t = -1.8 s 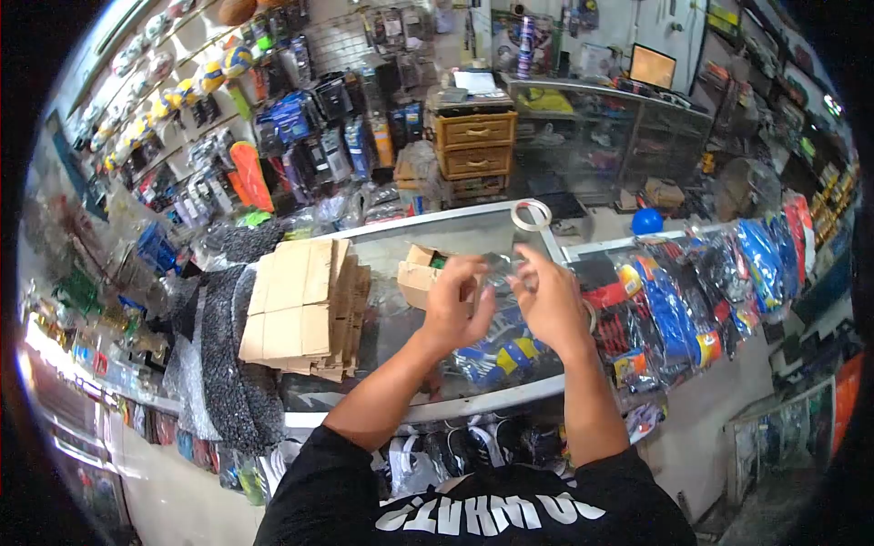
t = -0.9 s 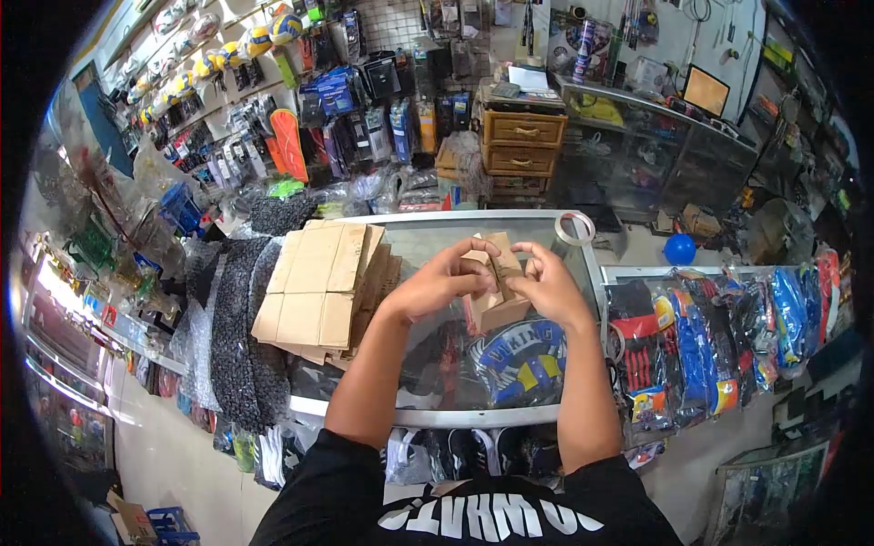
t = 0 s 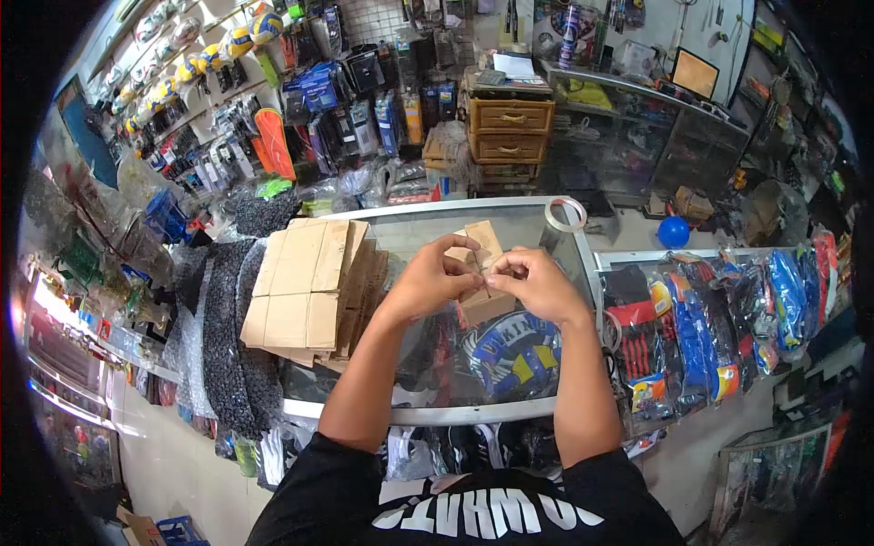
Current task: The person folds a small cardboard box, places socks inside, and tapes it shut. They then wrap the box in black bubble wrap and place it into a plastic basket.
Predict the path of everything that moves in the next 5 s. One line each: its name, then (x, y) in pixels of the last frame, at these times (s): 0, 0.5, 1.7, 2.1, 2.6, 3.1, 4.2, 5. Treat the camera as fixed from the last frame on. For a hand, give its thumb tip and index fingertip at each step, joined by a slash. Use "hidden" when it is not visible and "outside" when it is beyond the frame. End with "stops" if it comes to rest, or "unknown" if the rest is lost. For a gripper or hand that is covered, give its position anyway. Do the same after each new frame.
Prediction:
small cardboard box: (481, 276) (479, 274) (529, 250) (551, 256) (551, 253) (567, 248) stops
left hand: (481, 284)/(476, 251) (476, 284)/(464, 255) (522, 283)/(519, 246) (547, 323)/(564, 275) (534, 309)/(546, 271) (360, 372)/(343, 365) (224, 393)/(195, 371) (190, 352)/(202, 343)
right hand: (488, 281)/(491, 279) (488, 280)/(497, 281) (544, 262)/(556, 242) (580, 261)/(581, 251) (562, 226)/(563, 233) (398, 256)/(408, 270) (222, 396)/(216, 362) (207, 378)/(183, 350)

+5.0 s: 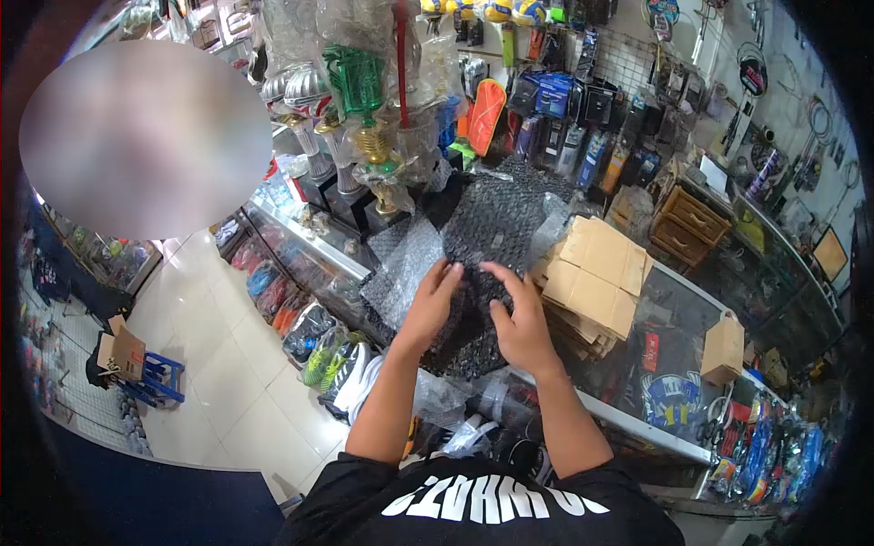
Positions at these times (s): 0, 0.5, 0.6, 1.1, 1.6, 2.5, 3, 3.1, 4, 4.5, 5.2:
black bubble wrap strip: (478, 266) (475, 280) (478, 282) (514, 257) (590, 265) (682, 323) (643, 346) (641, 360) (618, 366) (627, 366) (659, 358)
left hand: (460, 264)/(459, 261) (474, 276)/(470, 274) (477, 284)/(473, 278) (481, 261)/(471, 256) (554, 290)/(549, 247) (665, 352)/(669, 308) (630, 370)/(640, 338) (621, 370)/(630, 340) (504, 394)/(508, 367) (515, 387)/(512, 357) (621, 385)/(632, 365)
right hand: (496, 303)/(487, 263) (495, 315)/(515, 263) (495, 285)/(513, 242) (543, 228)/(546, 182) (637, 244)/(641, 191) (732, 324)/(758, 286) (681, 358)/(701, 329) (681, 350)/(702, 318) (524, 380)/(524, 364) (537, 390)/(535, 370) (624, 385)/(647, 341)

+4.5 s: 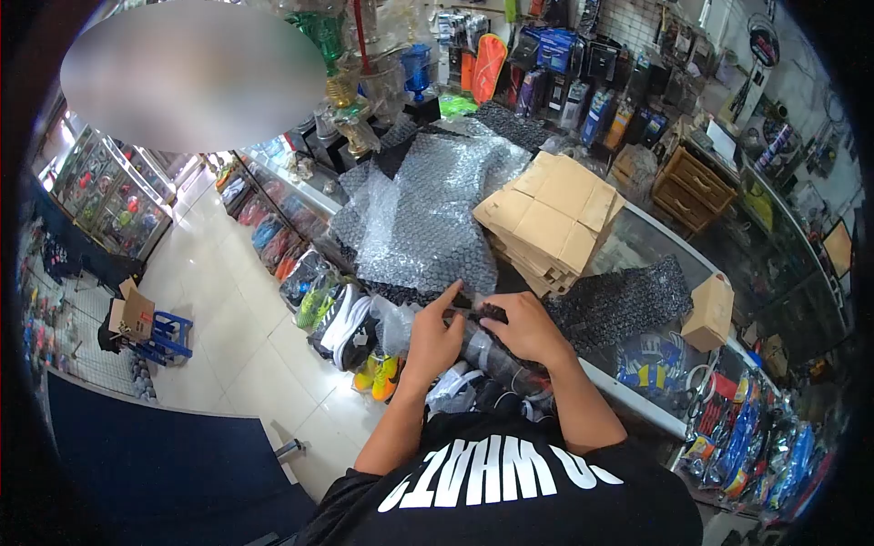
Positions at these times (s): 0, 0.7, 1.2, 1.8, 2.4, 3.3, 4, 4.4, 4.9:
small cardboard box: (709, 313) (709, 313) (709, 313) (709, 313) (714, 312) (698, 289) (656, 289) stops
black bubble wrap strip: (594, 311) (621, 304) (617, 305) (626, 313) (626, 321) (621, 328) stops
left hand: (462, 316)/(462, 286) (563, 320)/(573, 297) (577, 347)/(621, 319) (641, 320)/(653, 283) (671, 312)/(685, 262) (700, 280)/(692, 255) (643, 292)/(624, 274) (620, 336)/(622, 304) (582, 384)/(600, 368)
right hand: (484, 321)/(484, 301) (572, 323)/(599, 276) (619, 342)/(658, 307) (634, 320)/(655, 302) (700, 320)/(731, 315) (690, 316)/(725, 309) (664, 321)/(680, 298) (652, 356)/(685, 330) (620, 400)/(629, 374)

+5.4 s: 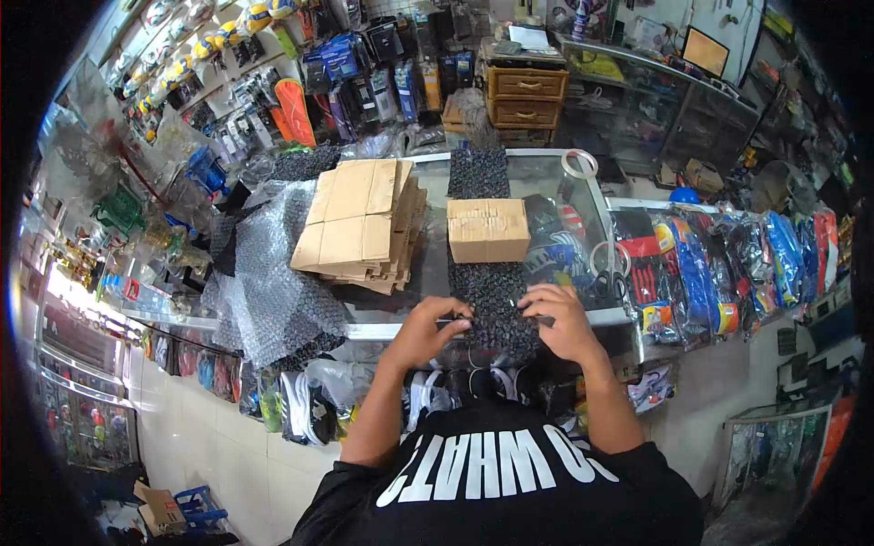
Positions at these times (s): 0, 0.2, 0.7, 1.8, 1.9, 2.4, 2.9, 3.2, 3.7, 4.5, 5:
small cardboard box: (488, 229) (491, 254) (490, 257) hidden hidden hidden hidden hidden hidden hidden hidden
black bubble wrap strip: (489, 277) (491, 298) (495, 292) (489, 248) (492, 250) (492, 268) (492, 245) (488, 251) (491, 261) (490, 265) (494, 252)
left hand: (464, 324)/(462, 316) (463, 357)/(461, 341) (448, 319)/(467, 290) (459, 232)/(467, 225) (467, 257)/(468, 240) (473, 312)/(458, 250) (469, 241)/(464, 225) (486, 294)/(481, 250) (482, 267)/(475, 246) (485, 311)/(474, 254) (489, 232)/(475, 223)
right hand: (538, 327)/(526, 318) (538, 347)/(527, 338) (543, 305)/(522, 295) (517, 242)/(511, 228) (519, 245)/(511, 231) (508, 331)/(516, 262) (509, 244)/(515, 223) (502, 267)/(503, 241) (494, 267)/(511, 249) (500, 290)/(517, 248) (517, 218)/(521, 222)

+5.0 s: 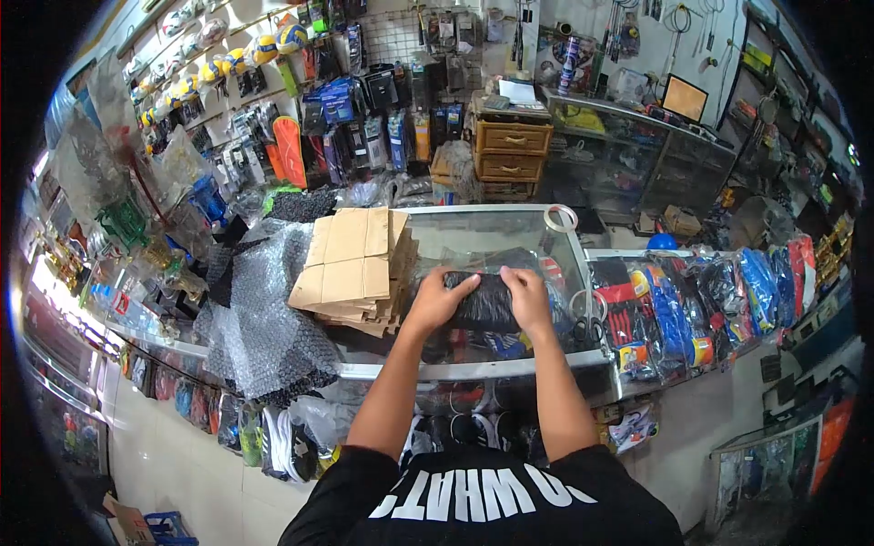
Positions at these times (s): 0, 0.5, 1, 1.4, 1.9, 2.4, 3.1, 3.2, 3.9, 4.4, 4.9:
black-handled scissors: (590, 322) (590, 322) (594, 319) (600, 312) (584, 305) (594, 305) (591, 310) (580, 334) (575, 353) (581, 329) (590, 308)
left hand: (476, 282)/(464, 273) (474, 272)/(461, 265) (566, 336)/(575, 319) (567, 318)/(565, 301) (566, 315)/(566, 309) (566, 310)/(563, 296) (558, 312)/(554, 297) (555, 313)/(554, 298) (548, 311)/(547, 293) (559, 312)/(548, 284) (565, 318)/(565, 289)
right hand: (503, 270)/(506, 273) (516, 267)/(514, 270) (584, 331)/(596, 313) (590, 335)/(605, 318) (587, 329)/(599, 308) (589, 326)/(600, 303) (586, 330)/(590, 314) (569, 346)/(571, 333) (576, 348)/(580, 355) (574, 342)/(590, 331) (589, 324)/(592, 317)

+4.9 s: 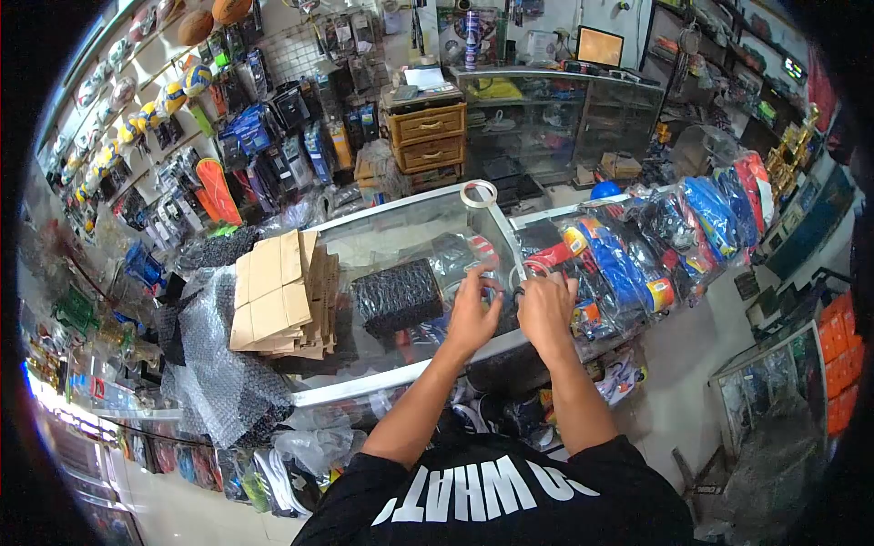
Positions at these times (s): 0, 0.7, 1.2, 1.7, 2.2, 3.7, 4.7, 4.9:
black bubble wrap strip: (397, 296) (397, 296) (391, 296) (400, 286) (390, 287) (392, 276) (404, 288) (405, 286)
piece of clear tape: (500, 273) (423, 255) (398, 266) (404, 264) (396, 258) (403, 257) stops
left hand: (498, 296)/(490, 267) (395, 295)/(371, 266) (391, 328)/(361, 282) (393, 328)/(356, 282) (378, 316)/(345, 282) (387, 302)/(380, 283) (404, 319)/(383, 281) (403, 317)/(385, 284)
right hand: (525, 296)/(528, 288) (464, 275)/(468, 255) (412, 321)/(437, 244) (424, 287)/(452, 243) (416, 300)/(448, 247) (426, 284)/(454, 247) (419, 306)/(430, 274) (426, 316)/(430, 290)

